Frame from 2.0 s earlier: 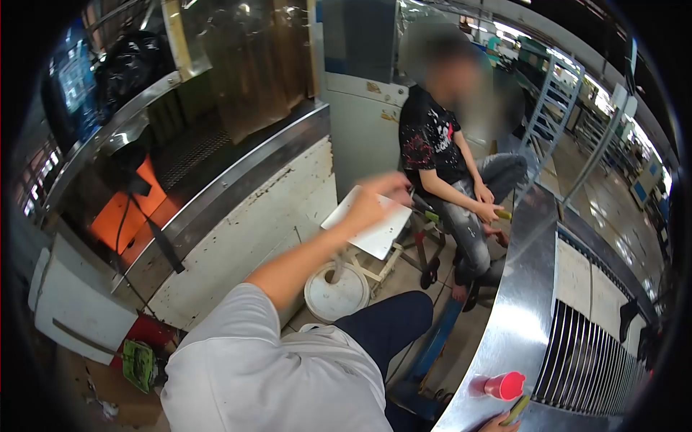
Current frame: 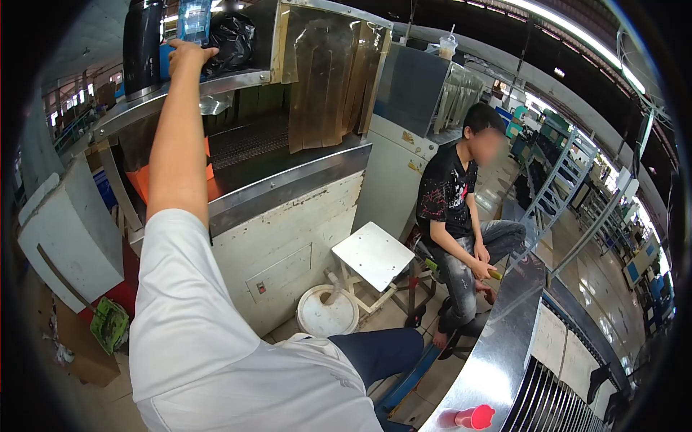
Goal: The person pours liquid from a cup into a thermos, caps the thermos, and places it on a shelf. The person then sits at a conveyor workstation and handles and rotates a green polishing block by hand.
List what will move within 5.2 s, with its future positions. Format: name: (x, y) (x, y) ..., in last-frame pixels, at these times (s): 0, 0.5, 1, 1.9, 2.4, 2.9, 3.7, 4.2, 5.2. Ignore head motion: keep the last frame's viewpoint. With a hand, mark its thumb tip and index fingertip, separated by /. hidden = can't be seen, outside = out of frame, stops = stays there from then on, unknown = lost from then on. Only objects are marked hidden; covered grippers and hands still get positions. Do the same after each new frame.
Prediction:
black thermos: (143, 49) (140, 35) (139, 21) (450, 292) (424, 389) outside outside outside outside
round black and silver thermos lid: hidden hidden hidden (465, 230) (447, 380) outside outside outside outside

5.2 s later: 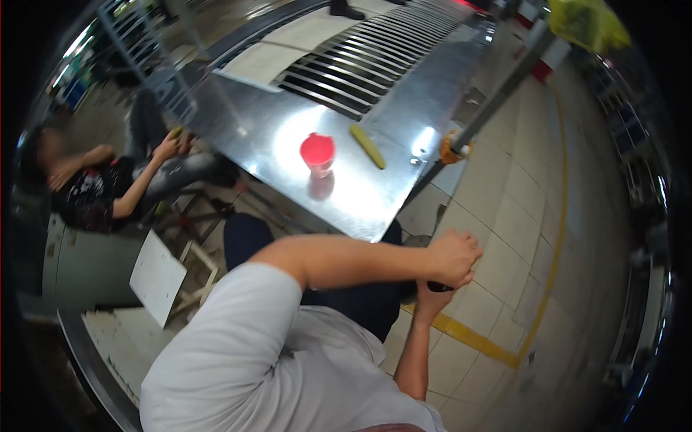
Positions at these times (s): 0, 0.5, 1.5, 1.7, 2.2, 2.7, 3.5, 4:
black thermos: (438, 286) (447, 281) (456, 272) (455, 272) (458, 262) (456, 252) stops
round black and silver thermos lid: (480, 274) (478, 264) (476, 260) (474, 256) (481, 234) (489, 214) (357, 195) (354, 193)
left hand: (468, 279)/(471, 264) (483, 279)/(490, 251) (466, 282)/(494, 254) (468, 275)/(486, 245) (493, 252)/(476, 215) (504, 230)/(487, 200) (361, 216)/(347, 177) (334, 165)/(311, 139)
right hand: (422, 272)/(455, 269) (438, 271)/(481, 272) (434, 266)/(476, 266) (438, 262)/(481, 264) (437, 248)/(484, 253) (438, 241)/(482, 245) (436, 250)/(479, 249) (439, 252)/(481, 247)

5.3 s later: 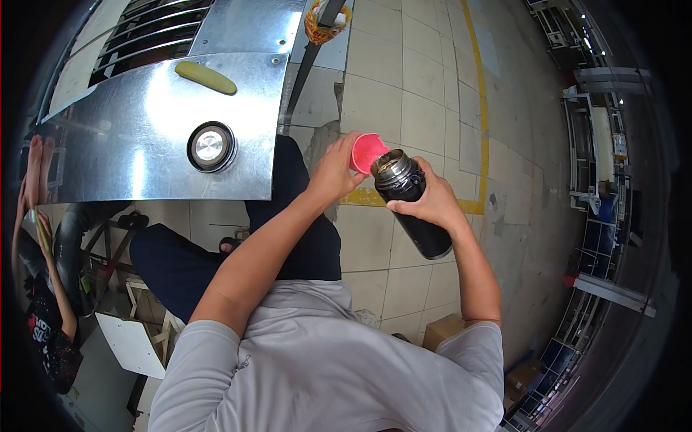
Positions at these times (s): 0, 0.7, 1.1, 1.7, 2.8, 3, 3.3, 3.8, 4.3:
black thermos: (415, 207) (420, 207) (421, 206) (413, 186) (442, 210) (442, 209) (441, 209) (430, 199) (417, 187)
pink plastic cup: (368, 154) (372, 155) (374, 153) (382, 130) (395, 150) (394, 152) (394, 150) (393, 138) (350, 43)
left hand: (365, 172)/(359, 133) (370, 174)/(366, 135) (373, 173)/(368, 134) (386, 152)/(376, 115) (392, 173)/(388, 129) (392, 175)/(387, 132) (391, 175)/(386, 133) (393, 164)/(385, 120) (365, 68)/(341, 29)
right hand: (392, 208)/(416, 159) (399, 206)/(424, 160) (400, 204)/(426, 160) (402, 185)/(436, 147) (421, 203)/(445, 158) (421, 205)/(444, 160) (421, 206)/(444, 160) (415, 192)/(446, 153) (418, 184)/(450, 166)

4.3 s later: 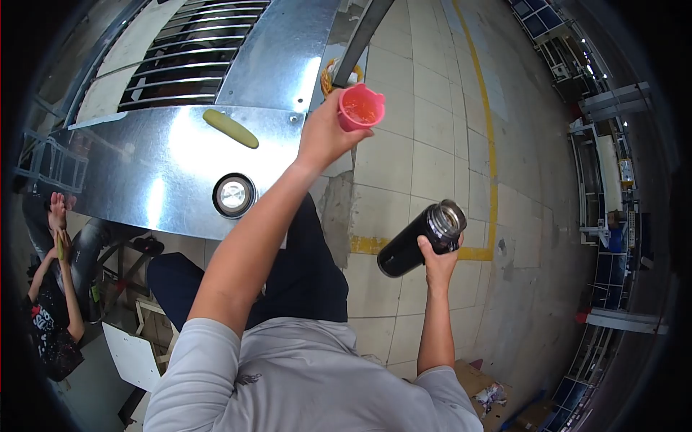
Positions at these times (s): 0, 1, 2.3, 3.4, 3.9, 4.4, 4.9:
black thermos: (419, 241) (411, 253) (391, 256) (395, 254) (399, 265) (428, 276) (190, 365)
round black and silver thermos lid: (234, 195) (234, 195) (429, 218) (409, 226) (396, 234) (437, 270) (136, 281)
pink plastic cup: (360, 109) (295, 66) stops
left hand: (373, 134)/(352, 96) (271, 127)/(253, 96) (434, 247)/(441, 189) (427, 249)/(401, 219) (448, 271)/(474, 228) (448, 306)/(469, 265) (253, 411)/(109, 330)
right hand: (419, 239)/(451, 220) (403, 260)/(443, 239) (378, 249)/(417, 232) (372, 261)/(420, 230) (376, 272)/(430, 242) (373, 289)/(437, 246) (245, 423)/(176, 228)

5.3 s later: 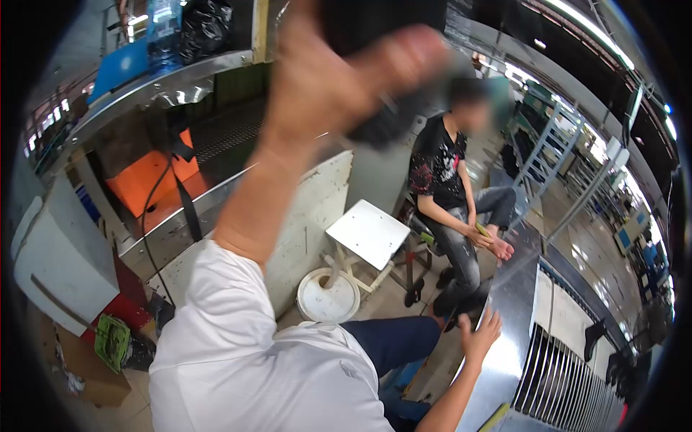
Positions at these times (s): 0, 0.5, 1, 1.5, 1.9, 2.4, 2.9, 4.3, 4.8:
black thermos: (384, 59) (93, 30) (122, 31) hidden hidden hidden hidden hidden hidden
green polishing block: (495, 418) (495, 418) (495, 418) (495, 418) (495, 418) (495, 418) (495, 418) (490, 394) (483, 399)
right hand: (462, 321)/(491, 306) (457, 348)/(482, 339) (461, 347)/(481, 343) (462, 344)/(482, 342) (462, 345)/(479, 344) (394, 395)/(397, 401) outside (490, 394)/(498, 393) (484, 394)/(491, 397)

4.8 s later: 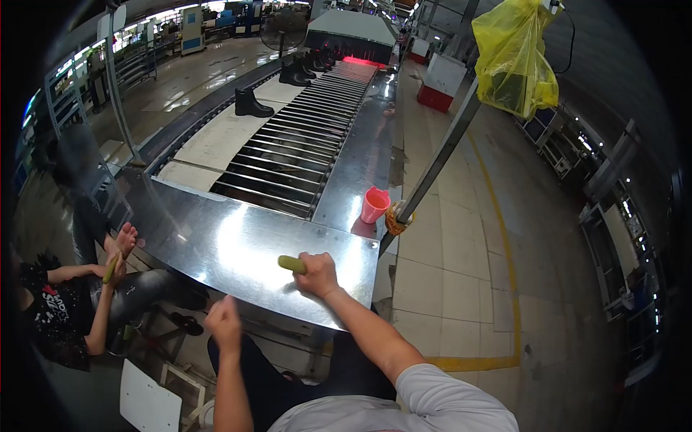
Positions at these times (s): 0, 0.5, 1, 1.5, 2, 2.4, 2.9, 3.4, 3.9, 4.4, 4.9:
left hand: (230, 299)/(231, 309) (294, 281)/(288, 259) (281, 273)/(284, 261) (275, 271)/(278, 264) (276, 276)/(279, 265) (280, 276)/(281, 270) (280, 272)/(280, 261) stops
right hand: (295, 269)/(299, 260) (294, 251)/(291, 255) (295, 247)/(290, 252) (285, 259)/(283, 260) (288, 257)/(288, 264) (279, 279)/(274, 263) (286, 268)/(283, 261) (294, 256)/(293, 258) (301, 253)/(300, 247) stops

